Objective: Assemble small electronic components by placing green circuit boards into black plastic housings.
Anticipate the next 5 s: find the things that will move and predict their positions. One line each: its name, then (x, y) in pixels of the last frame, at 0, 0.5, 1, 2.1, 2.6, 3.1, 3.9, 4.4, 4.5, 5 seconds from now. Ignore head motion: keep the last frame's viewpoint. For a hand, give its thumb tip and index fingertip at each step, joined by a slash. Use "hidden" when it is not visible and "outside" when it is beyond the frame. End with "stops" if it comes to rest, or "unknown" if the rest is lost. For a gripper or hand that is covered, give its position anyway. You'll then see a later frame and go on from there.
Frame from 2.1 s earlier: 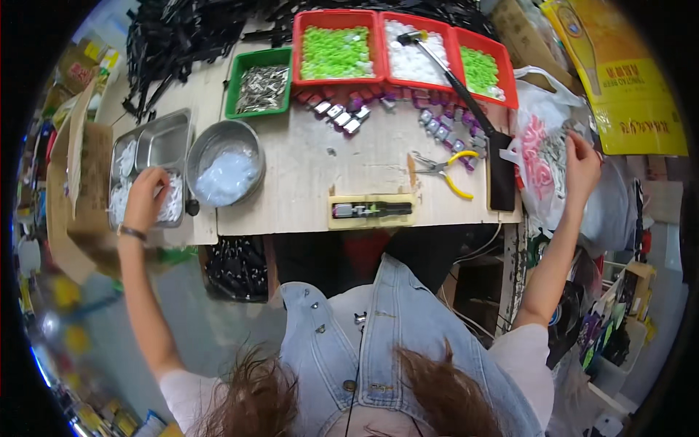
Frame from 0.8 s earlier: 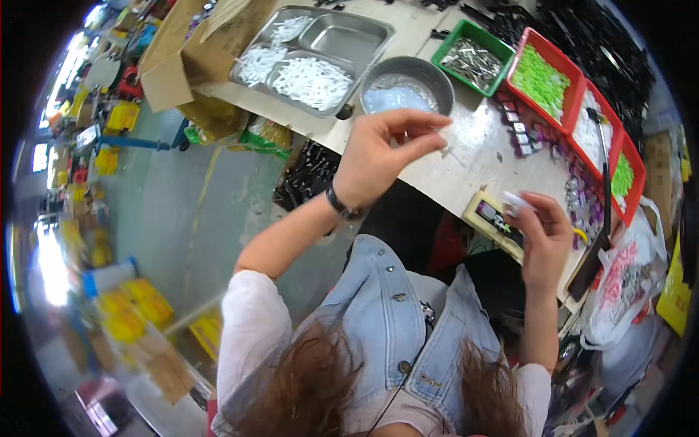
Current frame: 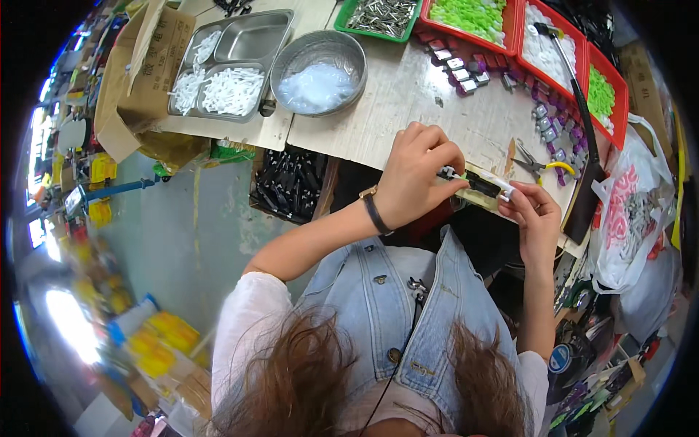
small mallet with black and yellow head: (575, 82) (575, 82) (575, 82) (575, 82) (575, 82) (575, 82) (574, 83) (539, 207) (548, 235) (535, 244)
black plastic housing cover: hidden hidden hidden hidden outside (466, 179) (469, 181) (472, 176) stops
small white plastic sleeve: (506, 191) (497, 190) (494, 188) hidden (482, 202) hidden hidden hidden hidden hidden
left hand: (460, 186)/(453, 170) (461, 184)/(468, 158) (461, 189)/(472, 176) (466, 196)/(464, 189) (475, 114)/(482, 70) (463, 192)/(470, 166) (451, 191)/(464, 161) (446, 176)/(471, 159) (447, 175)/(472, 158) (447, 184)/(465, 155)
right hand: (515, 191)/(511, 185) (502, 193)/(498, 190) (499, 192)/(503, 188) (554, 7)/outside outside (492, 197)/(496, 178) (579, 120)/(594, 101) (545, 223)/(527, 239) (544, 254)/(534, 258) (516, 243)/(522, 244)

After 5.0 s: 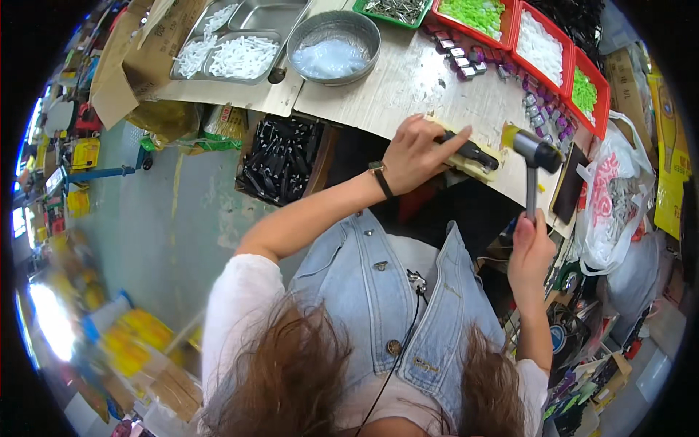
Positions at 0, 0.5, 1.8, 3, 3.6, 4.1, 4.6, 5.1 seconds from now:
small mallet with black and yellow head: (531, 210) (561, 98) (555, 77) stops
yellow-handled pliers: (533, 151) (533, 151) (483, 137) (364, 132) (442, 89) (534, 166) stops
black plastic housing: (467, 153) hidden (419, 122) (296, 158) (280, 155) hidden hidden hidden
black plastic housing cover: (467, 149) (474, 154) (420, 122) (310, 154) (284, 153) hidden hidden hidden
black plastic housing: hidden hidden hidden hidden hidden hidden outside (464, 144)
left hand: (444, 158)/(463, 127) (466, 185)/(491, 156) (436, 122)/(436, 109) (314, 148)/(334, 152) (281, 154)/(279, 152) outside outside (436, 151)/(455, 145)
right hand: (513, 209)/(518, 212) (561, 111)/(567, 106) (476, 134)/(482, 125) (360, 137)/(360, 130) (435, 96)/(441, 83) (519, 161)/(529, 147) (524, 106)/(527, 96) (507, 119)/(502, 107)

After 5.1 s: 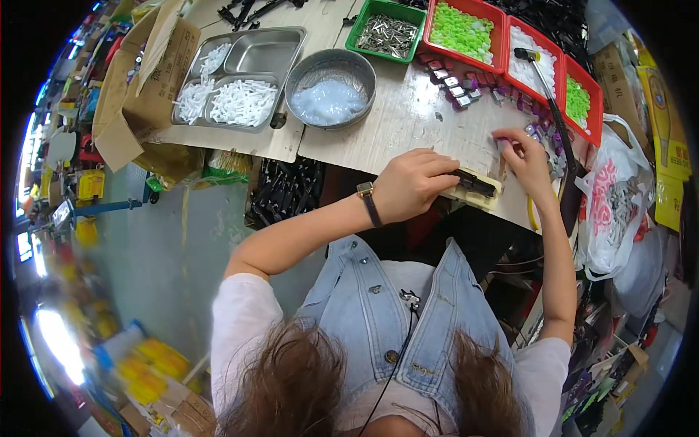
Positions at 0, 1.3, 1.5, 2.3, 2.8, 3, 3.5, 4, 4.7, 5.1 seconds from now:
purple and silver cap: (503, 144) (432, 171) (438, 171) stops
bunch of small metal springs: hidden hidden (403, 31) (442, 173) (431, 178) (426, 181) (445, 188) (472, 209) (459, 199) (460, 195)
small green plastic piece: hidden hidden hidden hidden hidden hidden (453, 171) (479, 201) (459, 190) (452, 176)
left hand: (438, 188)/(455, 181) (398, 42)/(392, 44) (398, 34)/(397, 34) (432, 176)/(437, 165) (442, 194)/(444, 188) (431, 193)/(430, 184) (438, 196)/(440, 189) (469, 214)/(469, 205) (451, 203)/(450, 194) (444, 200)/(446, 194)
right hand: (504, 145)/(499, 132) (445, 180)/(440, 164) (464, 133)/(463, 107) (487, 23)/(484, 13) (472, 38)/(466, 29) (478, 24)/(474, 16) (466, 177)/(461, 157) (483, 207)/(480, 190) (466, 197)/(469, 190) (464, 182)/(466, 175)

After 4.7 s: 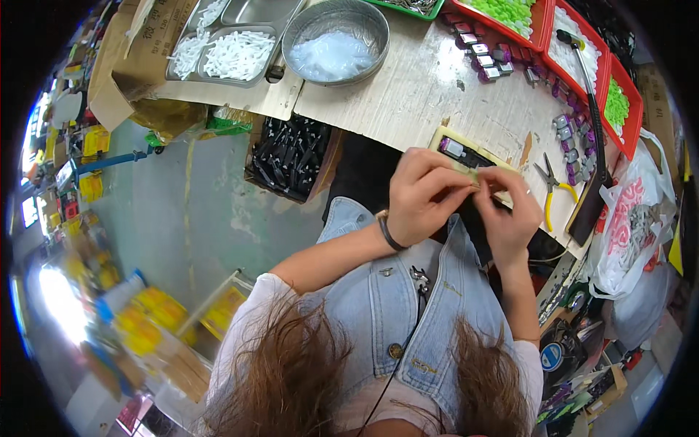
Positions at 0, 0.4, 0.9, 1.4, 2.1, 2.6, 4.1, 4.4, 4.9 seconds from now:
bunch of small metal springs: (472, 184) (474, 180) (477, 176) (480, 171) (464, 182) hidden hidden (492, 198) (484, 205)
small green plastic piece: (474, 175) (469, 157) stops
small white plastic piece: hidden hidden hidden (545, 71) (469, 173) (477, 162) hidden hidden hidden
left hand: (463, 187)/(463, 177) (456, 180)/(458, 175) (452, 178)/(458, 169) (472, 159)/(472, 152) (459, 182)/(458, 173) (463, 183)/(466, 177) (469, 178)/(476, 170) (486, 201)/(493, 198) (483, 213)/(482, 209)
right hand: (480, 182)/(485, 175) (481, 163)/(484, 156) (567, 60)/(571, 59) (553, 76)/(554, 75) (477, 183)/(480, 175) (488, 169)/(489, 161) (586, 121)/(583, 111) (501, 183)/(499, 169) (496, 197)/(496, 187)

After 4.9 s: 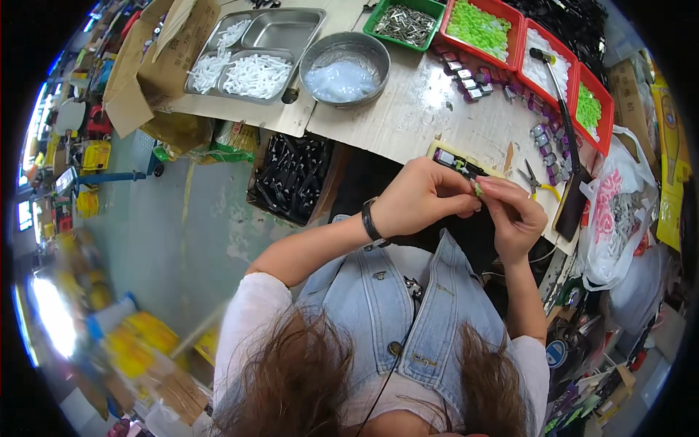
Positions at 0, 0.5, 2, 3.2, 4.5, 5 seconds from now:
bunch of small metal springs: (475, 200) (492, 205) hidden hidden hidden hidden
small green plastic piece: (477, 188) (496, 194) (471, 171) stops
thin white plastic rod: hidden hidden hidden hidden (258, 50) (358, 85)
left hand: (475, 206)/(474, 205) (490, 209)/(489, 208) (450, 195)/(465, 173) (360, 6)/outside (264, 55)/(263, 45) (351, 86)/(352, 81)
right hand: (485, 194)/(484, 184) (496, 199)/(499, 189) (480, 180)/(480, 171) (622, 211)/(625, 208) (636, 215)/(634, 214) (610, 215)/(611, 211)

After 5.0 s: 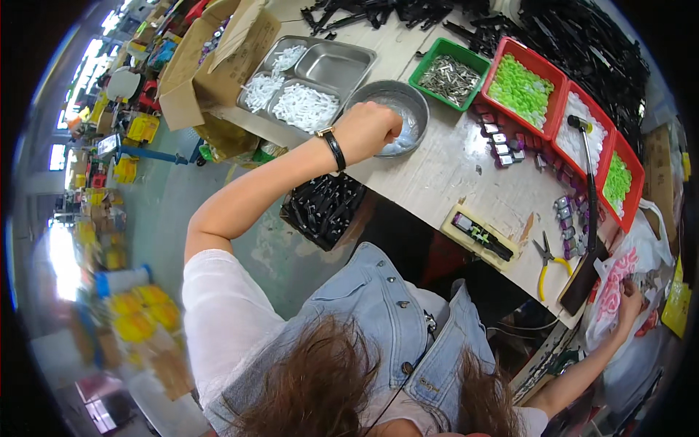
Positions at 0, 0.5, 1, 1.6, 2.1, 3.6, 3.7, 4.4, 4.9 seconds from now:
black plastic housing cover: hidden hidden hidden hidden hidden hidden hidden (567, 28) (497, 243)
thin white plastic rod: (395, 137) (421, 137) (488, 231) (499, 244) (507, 240) (501, 244) (501, 244) (501, 244) hidden
small white plastic sleeve: hidden (646, 284) (514, 242) (510, 259) (518, 256) (511, 254) (511, 254) (511, 254) hidden
left hand: (390, 136)/(391, 131) (403, 139)/(406, 130) (467, 225)/(472, 214) (480, 246)/(488, 232) (482, 241)/(488, 221) (482, 244)/(488, 237) (477, 244)/(483, 238) (216, 30)/outside unknown
right hand: (624, 286)/(626, 281) (640, 289)/(642, 283) (518, 249)/(519, 231) (513, 269)/(518, 256) (522, 260)/(522, 253) unknown

